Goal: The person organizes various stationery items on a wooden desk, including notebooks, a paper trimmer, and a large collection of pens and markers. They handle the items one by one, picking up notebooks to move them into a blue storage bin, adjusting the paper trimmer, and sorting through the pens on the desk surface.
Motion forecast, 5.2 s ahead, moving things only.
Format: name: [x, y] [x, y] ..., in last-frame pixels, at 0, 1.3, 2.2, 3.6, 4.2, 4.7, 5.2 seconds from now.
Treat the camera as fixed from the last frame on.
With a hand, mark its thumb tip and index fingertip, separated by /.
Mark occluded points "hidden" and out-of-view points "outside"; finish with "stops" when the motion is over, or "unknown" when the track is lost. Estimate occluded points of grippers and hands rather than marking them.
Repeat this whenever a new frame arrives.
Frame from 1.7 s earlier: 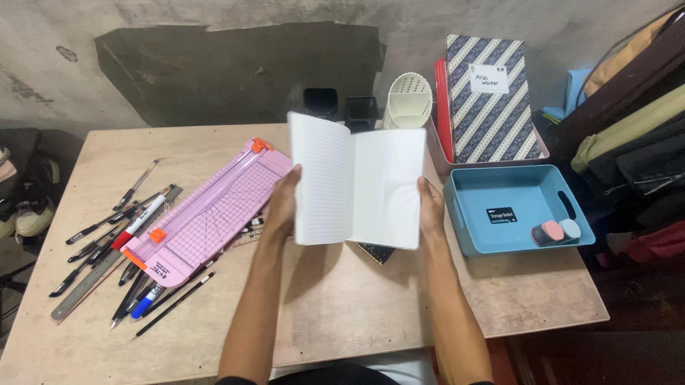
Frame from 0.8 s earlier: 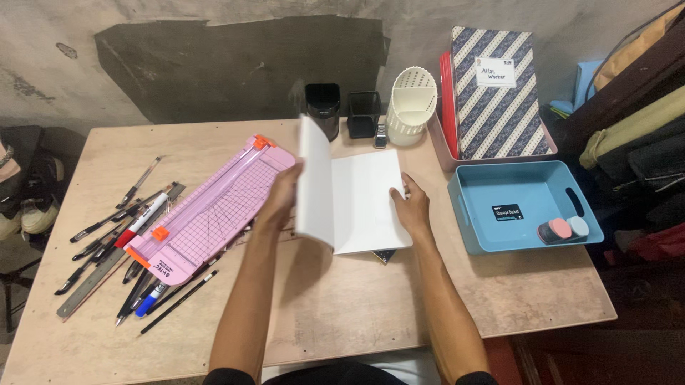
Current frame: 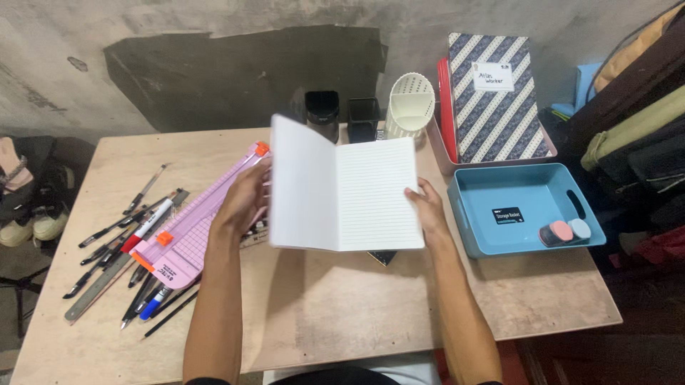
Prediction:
pastel cartoon-cover notebook: [340, 192] [538, 67] [488, 102] [487, 111] stops
small black spiral notepad: [382, 256] [382, 256] [382, 256] [368, 237] [333, 194] stops
left hand: [264, 164]/[288, 163] [505, 87]/[500, 49] [457, 122]/[453, 95] [370, 217]/[370, 208] [318, 187]/[312, 172] [323, 197]/[322, 185] [333, 205]/[316, 184]
right hand: [405, 191]/[407, 181] [556, 89]/[578, 71] [495, 145]/[512, 119] [385, 208]/[379, 200] [339, 188]/[349, 170] [344, 197]/[344, 183] [344, 205]/[353, 183]

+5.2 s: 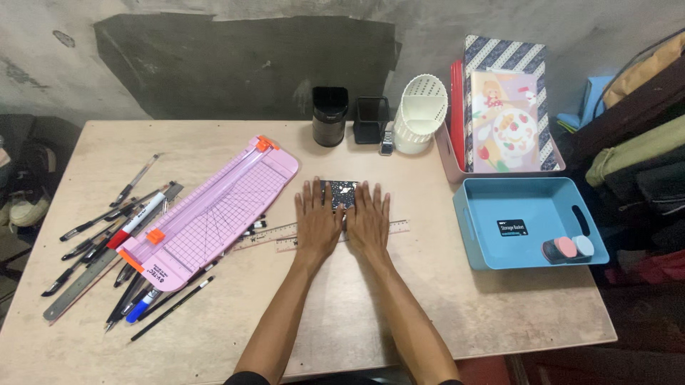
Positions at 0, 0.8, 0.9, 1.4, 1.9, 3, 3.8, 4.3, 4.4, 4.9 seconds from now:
left hand: [340, 205]/[323, 182] [335, 203]/[308, 186] [335, 204]/[311, 186] [333, 204]/[317, 183] [328, 204]/[314, 179] [339, 211]/[338, 189] [338, 206]/[332, 185] [339, 207]/[336, 186] [337, 204]/[330, 185] [333, 201]/[322, 183]
right hand: [350, 205]/[360, 184] [349, 203]/[368, 186] [347, 204]/[367, 187] [347, 206]/[363, 187] [357, 202]/[365, 184] [345, 212]/[348, 188] [346, 204]/[353, 185] [346, 208]/[346, 187] [348, 200]/[359, 181] [355, 201]/[372, 183]

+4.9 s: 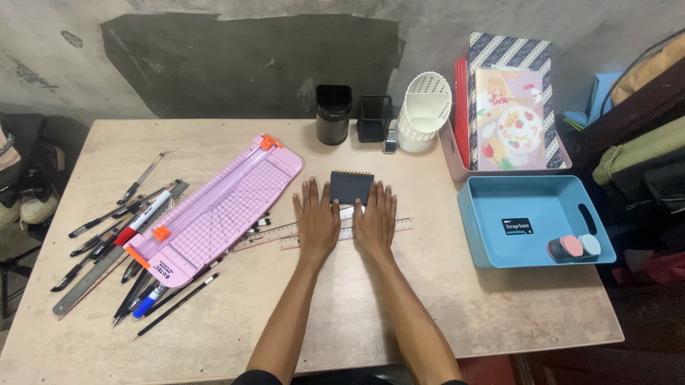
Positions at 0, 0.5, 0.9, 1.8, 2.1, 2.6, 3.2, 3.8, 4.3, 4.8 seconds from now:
small black spiral notepad: [350, 188] [349, 190] [343, 198] [343, 193] [344, 194] [342, 193] [343, 193] [343, 191] [373, 161] [487, 128]
left hand: [336, 201]/[325, 183] [335, 205]/[326, 185] [317, 211]/[326, 190] [344, 210]/[345, 191] [337, 202]/[322, 185] [344, 208]/[339, 190] [339, 201]/[315, 185] [331, 200]/[320, 175] [364, 161]/[360, 130] [487, 114]/[491, 94]
right hand: [358, 201]/[376, 183] [356, 204]/[373, 179] [366, 209]/[358, 190] [353, 213]/[351, 191] [361, 204]/[369, 187] [351, 214]/[349, 191] [357, 203]/[368, 188] [359, 200]/[367, 184] [393, 174]/[397, 164] [505, 135]/[510, 121]

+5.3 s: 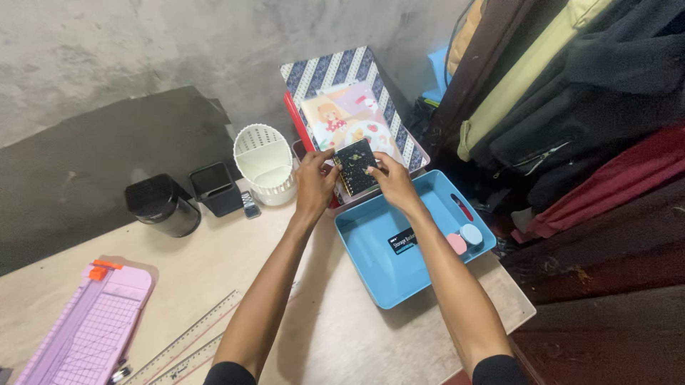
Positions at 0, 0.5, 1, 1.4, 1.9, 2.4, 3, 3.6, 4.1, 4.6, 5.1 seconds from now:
pink paper trimmer: [84, 337] [84, 337] [84, 337] [84, 337] [100, 368] [102, 362] [154, 322] [234, 283] stops
left hand: [340, 166]/[335, 149] [338, 180]/[329, 154] [235, 233]/[227, 207] [3, 383]/outside outside outside outside [116, 314]/[109, 311] [120, 314]/[114, 314] [119, 317]/[104, 307] [220, 316]/[207, 290]
right hand: [370, 171]/[371, 158] [368, 183]/[375, 160] [278, 209]/[269, 205] [134, 302]/[120, 298] [120, 302]/[120, 271] [111, 301]/[120, 267] [208, 268]/[223, 250] [293, 250]/[305, 235] [288, 253]/[300, 238] [282, 257]/[294, 234] [230, 307]/[219, 282]

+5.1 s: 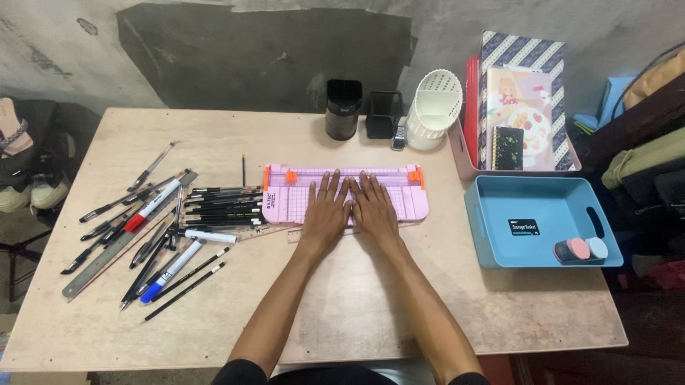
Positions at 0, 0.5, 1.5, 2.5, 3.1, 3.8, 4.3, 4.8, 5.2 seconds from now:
left hand: [350, 203]/[346, 180] [359, 188]/[359, 175] [361, 155]/[364, 152] [330, 182]/[330, 177] [349, 184]/[341, 168] [351, 189]/[348, 170] [353, 190]/[359, 173] [352, 191]/[362, 177] [343, 185]/[343, 157]
right hand: [354, 202]/[354, 179] [395, 190]/[398, 169] [412, 181]/[422, 152] [418, 183]/[417, 164] [412, 180]/[420, 164] [383, 180]/[380, 168] [374, 182]/[372, 169] [378, 180]/[372, 169] [376, 171]/[379, 155]

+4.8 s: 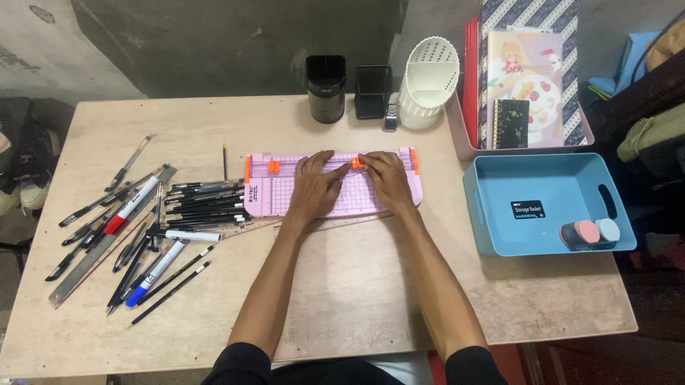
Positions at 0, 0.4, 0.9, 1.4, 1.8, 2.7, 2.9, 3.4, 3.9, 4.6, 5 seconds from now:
left hand: [338, 182]/[349, 166] [327, 177]/[325, 146] [260, 181]/[261, 170] [283, 176]/[286, 169] [293, 177]/[298, 166] [287, 176]/[291, 165] [287, 177]/[292, 167] [289, 176]/[288, 160] [262, 173]/[252, 162] [230, 178]/[216, 176] [210, 169]/[203, 173]
right hand: [366, 168]/[360, 157] [363, 159]/[366, 141] [276, 182]/[269, 168] [314, 169]/[296, 164] [328, 172]/[308, 162] [317, 174]/[310, 159] [314, 174]/[310, 157] [315, 176]/[312, 160] [379, 163]/[380, 146] [359, 157]/[368, 140] [242, 170]/[231, 164]

